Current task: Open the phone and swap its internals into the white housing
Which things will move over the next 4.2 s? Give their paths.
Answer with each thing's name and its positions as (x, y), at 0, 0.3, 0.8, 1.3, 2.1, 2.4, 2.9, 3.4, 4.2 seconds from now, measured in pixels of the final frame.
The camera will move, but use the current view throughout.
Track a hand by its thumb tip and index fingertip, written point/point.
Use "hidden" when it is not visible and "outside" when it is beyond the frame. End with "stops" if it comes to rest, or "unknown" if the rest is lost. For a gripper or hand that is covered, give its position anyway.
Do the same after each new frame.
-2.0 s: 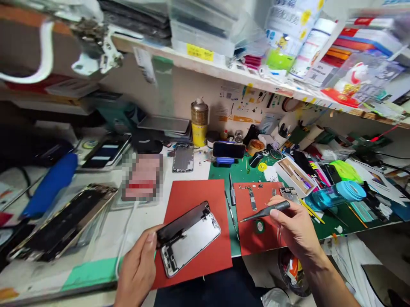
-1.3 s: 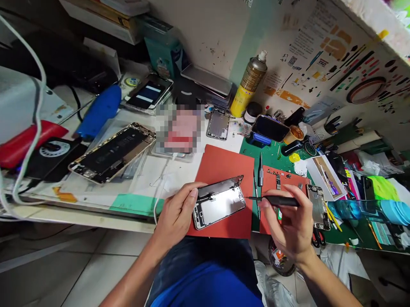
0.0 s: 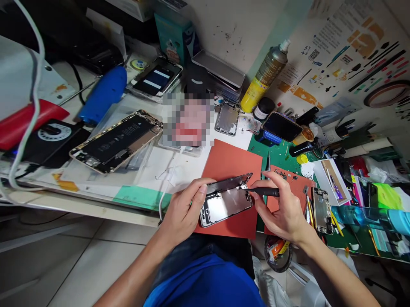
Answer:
dark precision screwdriver: (265, 191) (265, 190) (264, 189) (261, 186) (264, 184) (267, 185) (261, 184) (254, 198) (242, 198)
left hand: (204, 186)/(214, 182) (204, 186)/(216, 182) (204, 187)/(215, 181) (205, 187)/(216, 182) (206, 187)/(217, 183) (214, 189)/(224, 182) (221, 196)/(225, 191) (213, 187)/(217, 187) (212, 186)/(216, 187)
right hand: (260, 197)/(260, 173) (260, 196)/(265, 168) (258, 191)/(253, 178) (255, 188)/(255, 185) (256, 186)/(257, 181) (261, 183)/(265, 180) (263, 174)/(269, 176) (249, 195)/(254, 193) (237, 196)/(240, 194)

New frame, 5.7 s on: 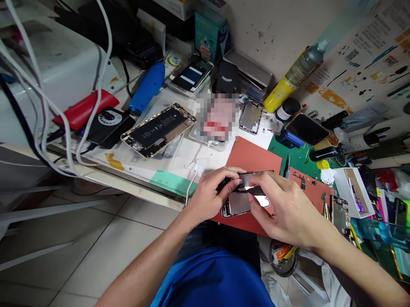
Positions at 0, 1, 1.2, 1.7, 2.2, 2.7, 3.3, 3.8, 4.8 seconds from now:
opened phone with raised screen: (244, 195) (247, 195) (248, 195) (249, 195) (249, 194) (249, 195) (255, 196) (259, 193) (258, 188)
dark precision screwdriver: (254, 190) (290, 187) (284, 187) (301, 196) (275, 206) (276, 198) (280, 205) stops
left hand: (239, 181)/(242, 182) (242, 185)/(246, 186) (243, 186)/(247, 187) (241, 184)/(245, 186) (236, 183)/(241, 183) (233, 184)/(238, 185) (264, 168)/(266, 171) (295, 155)/(288, 158) (290, 151)/(283, 154)
right hand: (250, 192)/(248, 190) (293, 180)/(298, 183) (291, 181)/(294, 184) (306, 197)/(312, 199) (283, 213)/(276, 211) (282, 210)/(278, 198) (270, 190)/(265, 172) (265, 188)/(262, 172) (259, 184)/(261, 171)

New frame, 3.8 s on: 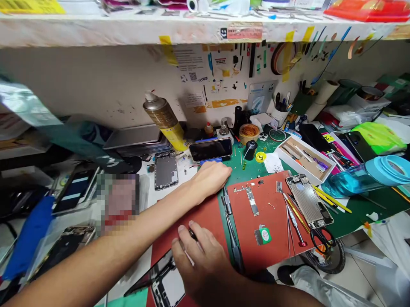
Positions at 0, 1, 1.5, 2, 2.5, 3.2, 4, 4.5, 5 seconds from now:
opened phone with raised screen: (168, 280) (171, 269) (173, 267) (171, 272) (165, 285) (175, 275) (176, 274) (177, 273) (173, 276)
metal tweezers: (290, 232) (290, 232) (290, 232) (290, 232) (290, 232) (290, 232) (292, 222) (288, 244) (212, 281)
left hand: (224, 176)/(222, 181) (221, 173)/(219, 179) (228, 170)/(224, 177) (230, 170)/(227, 173) (122, 281)/(141, 253) (144, 279)/(159, 253) unknown
right hand: (180, 261)/(174, 241) (176, 258)/(175, 240) (178, 257)/(175, 239) (176, 261)/(173, 241) (191, 261)/(174, 238) (201, 249)/(200, 248) (292, 229)/(292, 233) (282, 246)/(291, 232) (220, 273)/(197, 279)

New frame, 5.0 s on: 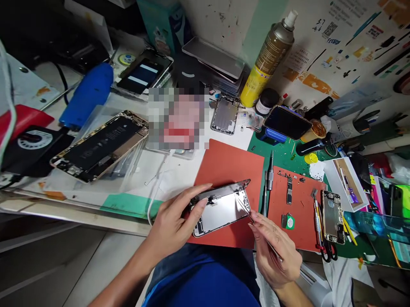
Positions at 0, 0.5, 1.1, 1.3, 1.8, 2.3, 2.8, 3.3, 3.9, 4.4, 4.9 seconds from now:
metal tweezers: (261, 232) (260, 229) (252, 227) (251, 227) (268, 213) (267, 211) (266, 215) (265, 214) (264, 218) (263, 221) (328, 196)
right hand: (255, 228)/(255, 224) (255, 226)/(253, 221) (251, 233)/(248, 228) (251, 235)/(248, 231) (264, 211)/(265, 210) (262, 210)/(262, 208) (258, 213)/(259, 213) (260, 211)/(261, 211) (255, 216)/(258, 213) (254, 218)/(259, 217) (322, 192)/(322, 193)

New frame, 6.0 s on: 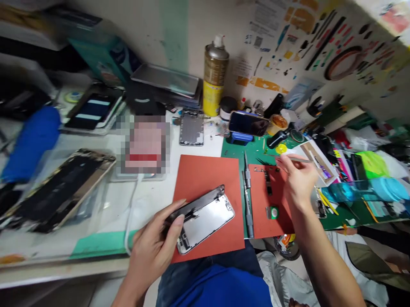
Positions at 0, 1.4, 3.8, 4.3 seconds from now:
metal tweezers: (282, 166) (209, 248) (255, 163) (311, 194)
right hand: (281, 154)/(286, 157) (215, 253)/(202, 250) (258, 165)/(249, 164) (311, 189)/(311, 184)

